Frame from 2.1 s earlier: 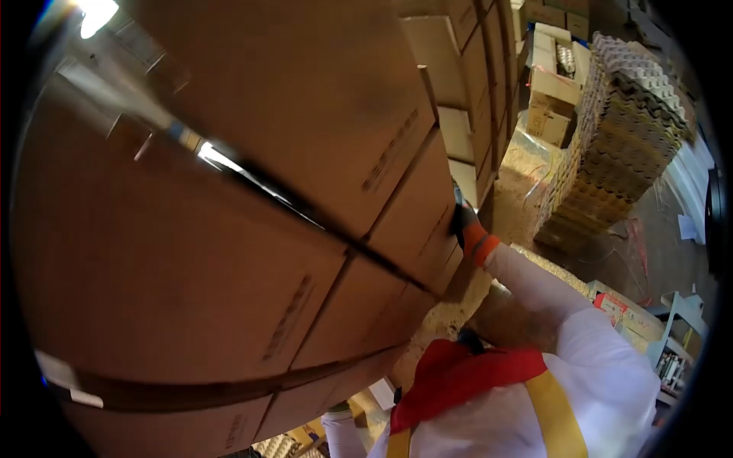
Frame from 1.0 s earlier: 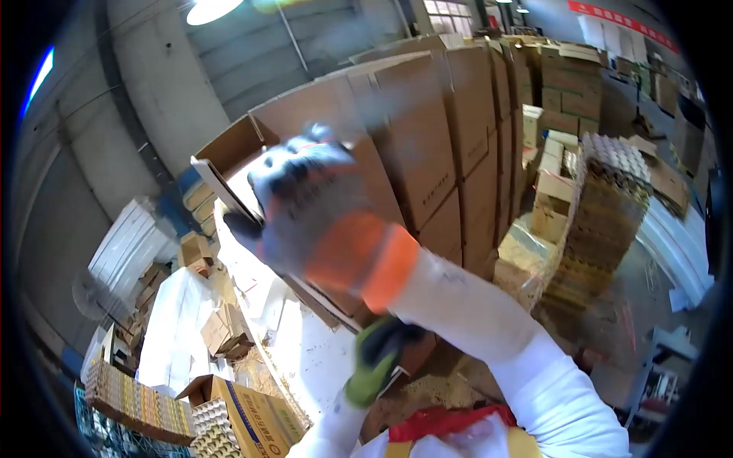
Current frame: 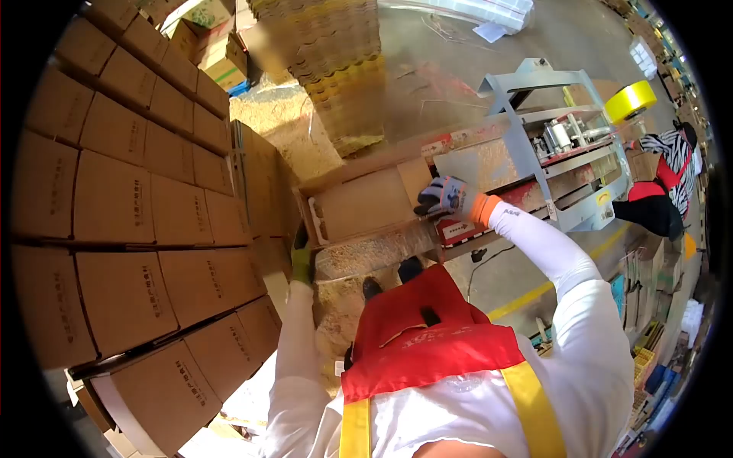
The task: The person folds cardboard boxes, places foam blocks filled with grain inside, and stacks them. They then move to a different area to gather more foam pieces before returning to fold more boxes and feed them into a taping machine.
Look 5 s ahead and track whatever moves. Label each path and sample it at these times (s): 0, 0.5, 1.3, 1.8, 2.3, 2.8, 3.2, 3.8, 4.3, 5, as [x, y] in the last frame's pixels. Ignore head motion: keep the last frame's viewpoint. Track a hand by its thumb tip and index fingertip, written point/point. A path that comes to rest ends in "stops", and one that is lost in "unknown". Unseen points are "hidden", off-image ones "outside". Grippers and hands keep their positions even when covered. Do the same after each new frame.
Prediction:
brown cardboard box: [366, 206] [340, 185] [265, 397] hidden hidden hidden hidden hidden hidden hidden
brown cardboard box: [155, 401] [155, 401] [155, 401] [203, 356] [349, 202] [340, 185] [366, 198] [370, 261] hidden hidden
brown cardboard box: [218, 355] [218, 355] [218, 355] [218, 355] [218, 355] [218, 355] [218, 355] [201, 373] [343, 215] [345, 193]
left hand: [310, 241]/[302, 225] [331, 226]/[303, 215] [315, 292]/[314, 279] [239, 344]/[239, 331] [307, 223]/[312, 219] [327, 228]/[314, 212] [381, 223]/[358, 207] [271, 353]/[266, 347] [287, 240]/[300, 231] [323, 236]/[312, 221]
right hand: [439, 215]/[428, 210] [403, 194]/[398, 165] [178, 448]/[129, 422] outside/[316, 453] [425, 216]/[412, 210] [363, 164]/[367, 141] [367, 205]/[365, 187] [263, 399]/[238, 387] [425, 228]/[411, 229] [365, 177]/[370, 146]

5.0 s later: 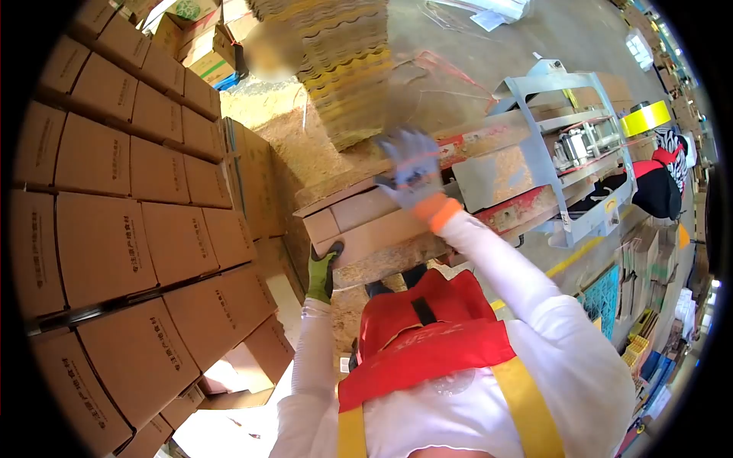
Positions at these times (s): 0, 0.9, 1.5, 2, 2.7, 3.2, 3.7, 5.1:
brown cardboard box: [369, 218] [441, 224] hidden hidden hidden hidden hidden hidden
brown cardboard box: [250, 364] [229, 377] [355, 274] [385, 222] [412, 208] hidden hidden hidden
brown cardboard box: [74, 395] [74, 395] [74, 395] [74, 395] [74, 395] [74, 395] hidden [360, 211]
left hand: [334, 250]/[321, 233] [319, 354]/[306, 349] [347, 307]/[351, 294] [355, 271]/[341, 251] [386, 232]/[363, 217] [270, 276]/[241, 262] [137, 403]/[114, 382] [338, 237]/[323, 223]
right hand: [383, 192]/[390, 159] [273, 392]/[253, 384] [429, 281]/[415, 279] [440, 231]/[431, 212] [417, 223]/[421, 204] unknown

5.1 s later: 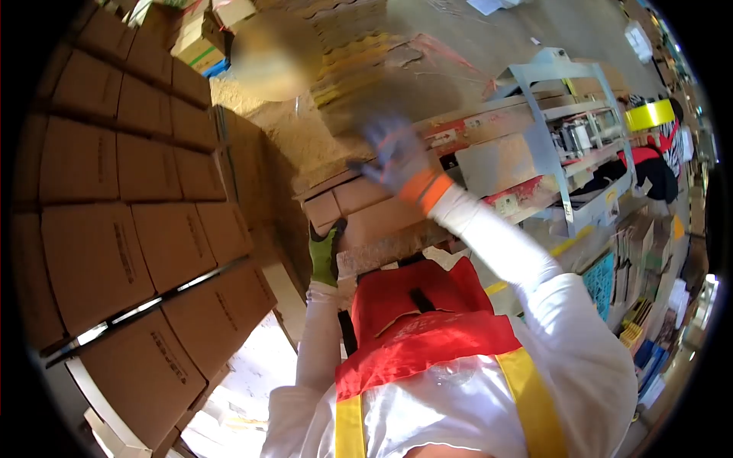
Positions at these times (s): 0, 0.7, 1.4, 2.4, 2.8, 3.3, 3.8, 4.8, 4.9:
brown cardboard box: [366, 204] [410, 455] hidden hidden hidden hidden hidden hidden hidden
brown cardboard box: [143, 378] [143, 378] [356, 202] [416, 191] [434, 226] hidden hidden hidden hidden
brown cardboard box: [204, 326] [204, 326] [204, 326] [204, 326] [204, 326] [324, 266] [393, 210] [404, 258] [404, 258]
brown cardboard box: [246, 295] [246, 295] [246, 295] [246, 295] [246, 295] [246, 295] [246, 295] [203, 315] [211, 314]
left hand: [337, 226]/[321, 212] [321, 272]/[307, 259] [319, 256]/[299, 231] [364, 216]/[352, 203] [303, 296]/[293, 284] [294, 293]/[287, 282] [340, 257]/[320, 224] [273, 353]/[265, 344] [242, 372]/[225, 377]
right hand: [376, 208]/[370, 177] [180, 445]/[126, 427] [456, 239]/[444, 216] [423, 207]/[427, 190] [219, 384]/[188, 364] [424, 299]/[400, 296] [442, 212]/[443, 183] [238, 349]/[220, 334] [252, 344]/[238, 336]

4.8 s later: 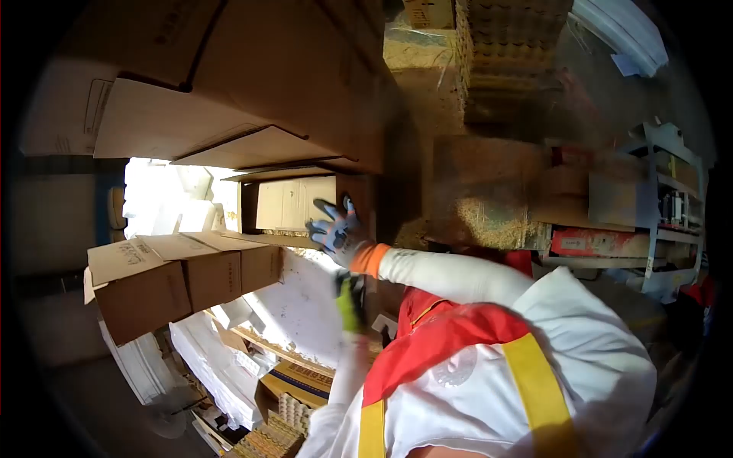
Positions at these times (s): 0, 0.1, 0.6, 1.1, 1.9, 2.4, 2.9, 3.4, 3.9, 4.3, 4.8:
brown cardboard box: [304, 206] [316, 208] [515, 178] [523, 191] hidden hidden hidden hidden hidden hidden hidden
brown cardboard box: [103, 63] [103, 63] hidden hidden [124, 42] [507, 111] [525, 191] [518, 180] [510, 177] [511, 185] [563, 189]
left hand: [350, 277]/[343, 267] [308, 281]/[283, 280] [466, 199]/[453, 183] [489, 188]/[470, 169] [288, 92]/[276, 59] [418, 146]/[405, 119] [485, 179]/[491, 155] [478, 204]/[474, 175] [473, 189]/[456, 171] [472, 187]/[464, 175] [512, 183]/[489, 161]
right hand: [326, 253]/[315, 230] [349, 253]/[338, 239] [566, 215]/[565, 189] [531, 196]/[536, 182] unknown

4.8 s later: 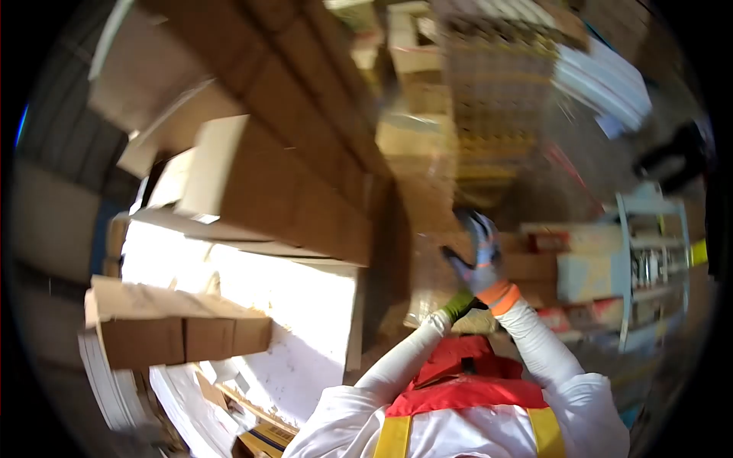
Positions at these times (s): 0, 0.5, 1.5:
brown cardboard box: [235, 177] [299, 154] [495, 265]
left hand: [478, 276]/[460, 256] [337, 250]/[303, 228] [453, 283]/[455, 255]
right hand: [450, 256]/[464, 220] [326, 263]/[323, 209] [539, 285]/[546, 269]

